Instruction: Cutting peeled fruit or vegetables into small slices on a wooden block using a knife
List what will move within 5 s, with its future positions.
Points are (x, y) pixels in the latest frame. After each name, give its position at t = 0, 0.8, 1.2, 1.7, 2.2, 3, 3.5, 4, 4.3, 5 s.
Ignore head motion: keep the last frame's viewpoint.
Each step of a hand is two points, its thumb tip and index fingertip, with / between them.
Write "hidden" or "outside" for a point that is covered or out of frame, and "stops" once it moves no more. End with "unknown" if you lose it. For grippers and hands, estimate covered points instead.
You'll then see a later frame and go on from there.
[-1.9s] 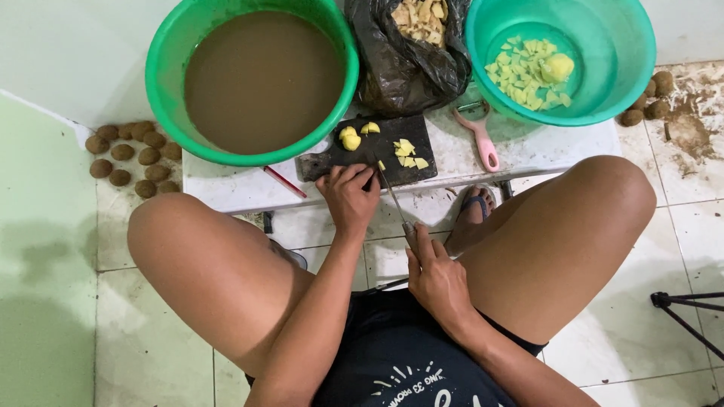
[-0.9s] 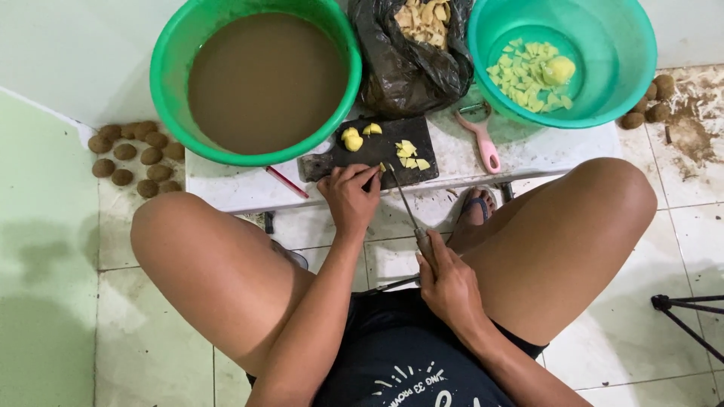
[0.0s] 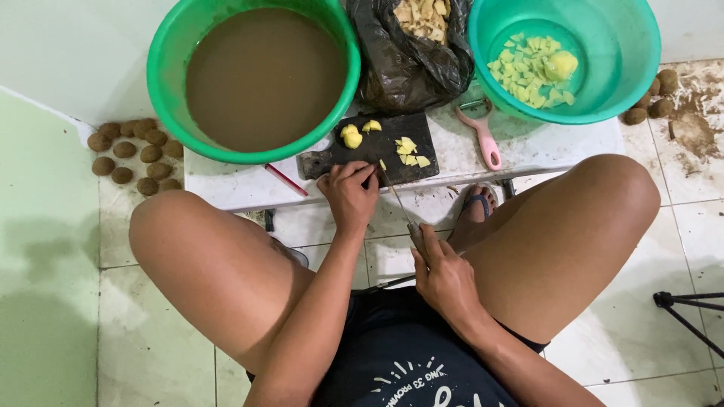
kitchen knife: (406, 215) (411, 216) (409, 215) (406, 214) (413, 214) (411, 215) (410, 214) (419, 207) (413, 214) (409, 213)
right hand: (415, 253)/(421, 224) (419, 256)/(426, 228) (416, 258)/(424, 230) (416, 253)/(421, 224) (422, 254)/(428, 225) (420, 255)/(427, 226) (417, 251)/(423, 221) (424, 239)/(432, 213) (421, 250)/(429, 221) (418, 250)/(425, 222)

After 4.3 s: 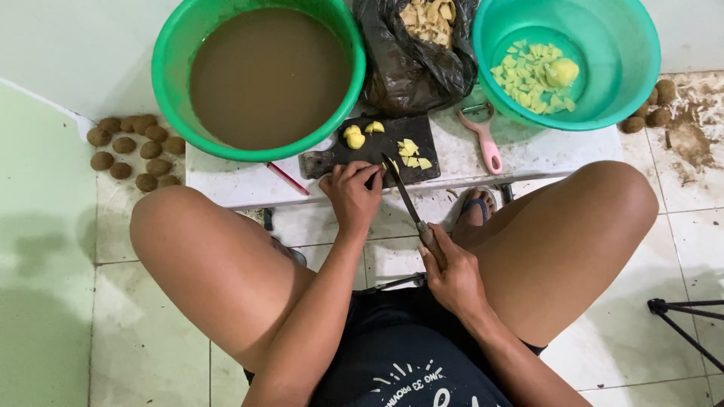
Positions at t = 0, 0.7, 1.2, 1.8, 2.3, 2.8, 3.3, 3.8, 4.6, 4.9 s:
kitchen knife: (414, 214) (411, 213) (408, 214) (410, 212) (411, 217) (407, 215) (408, 216) (417, 210) (458, 199) (464, 202)
left hand: (379, 172)/(379, 169) (377, 174)/(377, 170) (378, 173)/(376, 169) (378, 170)/(378, 169) (377, 172)/(376, 169) (377, 171)/(376, 170) (376, 171)/(376, 169) (374, 167)/(368, 171) (428, 168)/(428, 164) (423, 165)/(419, 156)
right hand: (423, 250)/(430, 221) (419, 250)/(426, 222) (413, 250)/(420, 222) (418, 248)/(426, 221) (418, 254)/(426, 226) (416, 253)/(423, 225) (416, 251)/(423, 223) (426, 245)/(434, 220) (478, 238)/(471, 207) (485, 245)/(481, 212)

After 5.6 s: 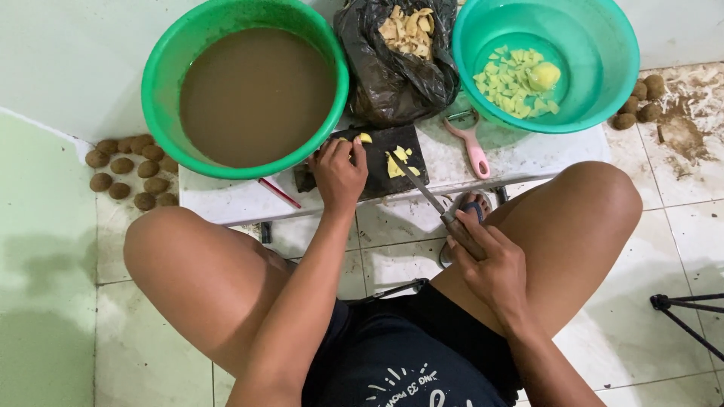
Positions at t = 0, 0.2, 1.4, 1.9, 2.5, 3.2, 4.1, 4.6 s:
kitchen knife: (437, 203) (434, 206) (417, 210) (400, 218) (393, 220) (388, 221) (395, 227) (393, 225)
left hand: (358, 139)/(356, 155) (366, 142)/(362, 128) (363, 180)/(363, 174) stops
right hand: (452, 244)/(455, 216) (451, 244)/(452, 213) (428, 247)/(433, 222) (413, 251)/(418, 231) (402, 254)/(407, 229) (392, 257)/(400, 232) (405, 264)/(411, 238) (402, 263)/(408, 234)

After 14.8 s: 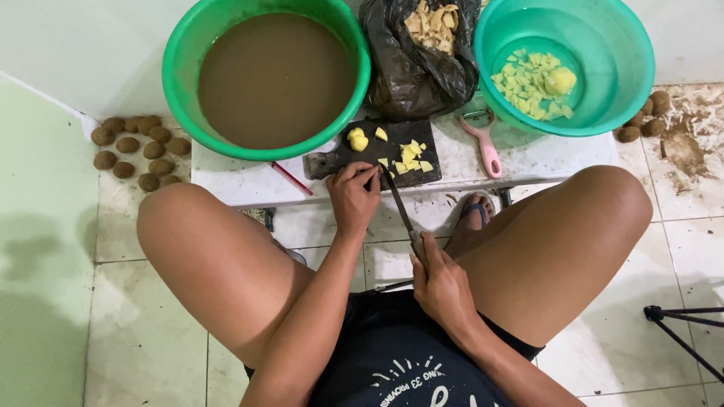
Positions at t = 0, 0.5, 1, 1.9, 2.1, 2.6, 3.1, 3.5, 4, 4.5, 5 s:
left hand: (376, 172)/(379, 168) (376, 173)/(379, 170) (375, 173)/(376, 170) (374, 174)/(376, 170) (373, 172)/(375, 170) (375, 173)/(376, 172) (373, 174)/(376, 171) (373, 173)/(376, 171) (370, 170)/(373, 168) (351, 167)/(357, 159) (352, 170)/(357, 162)

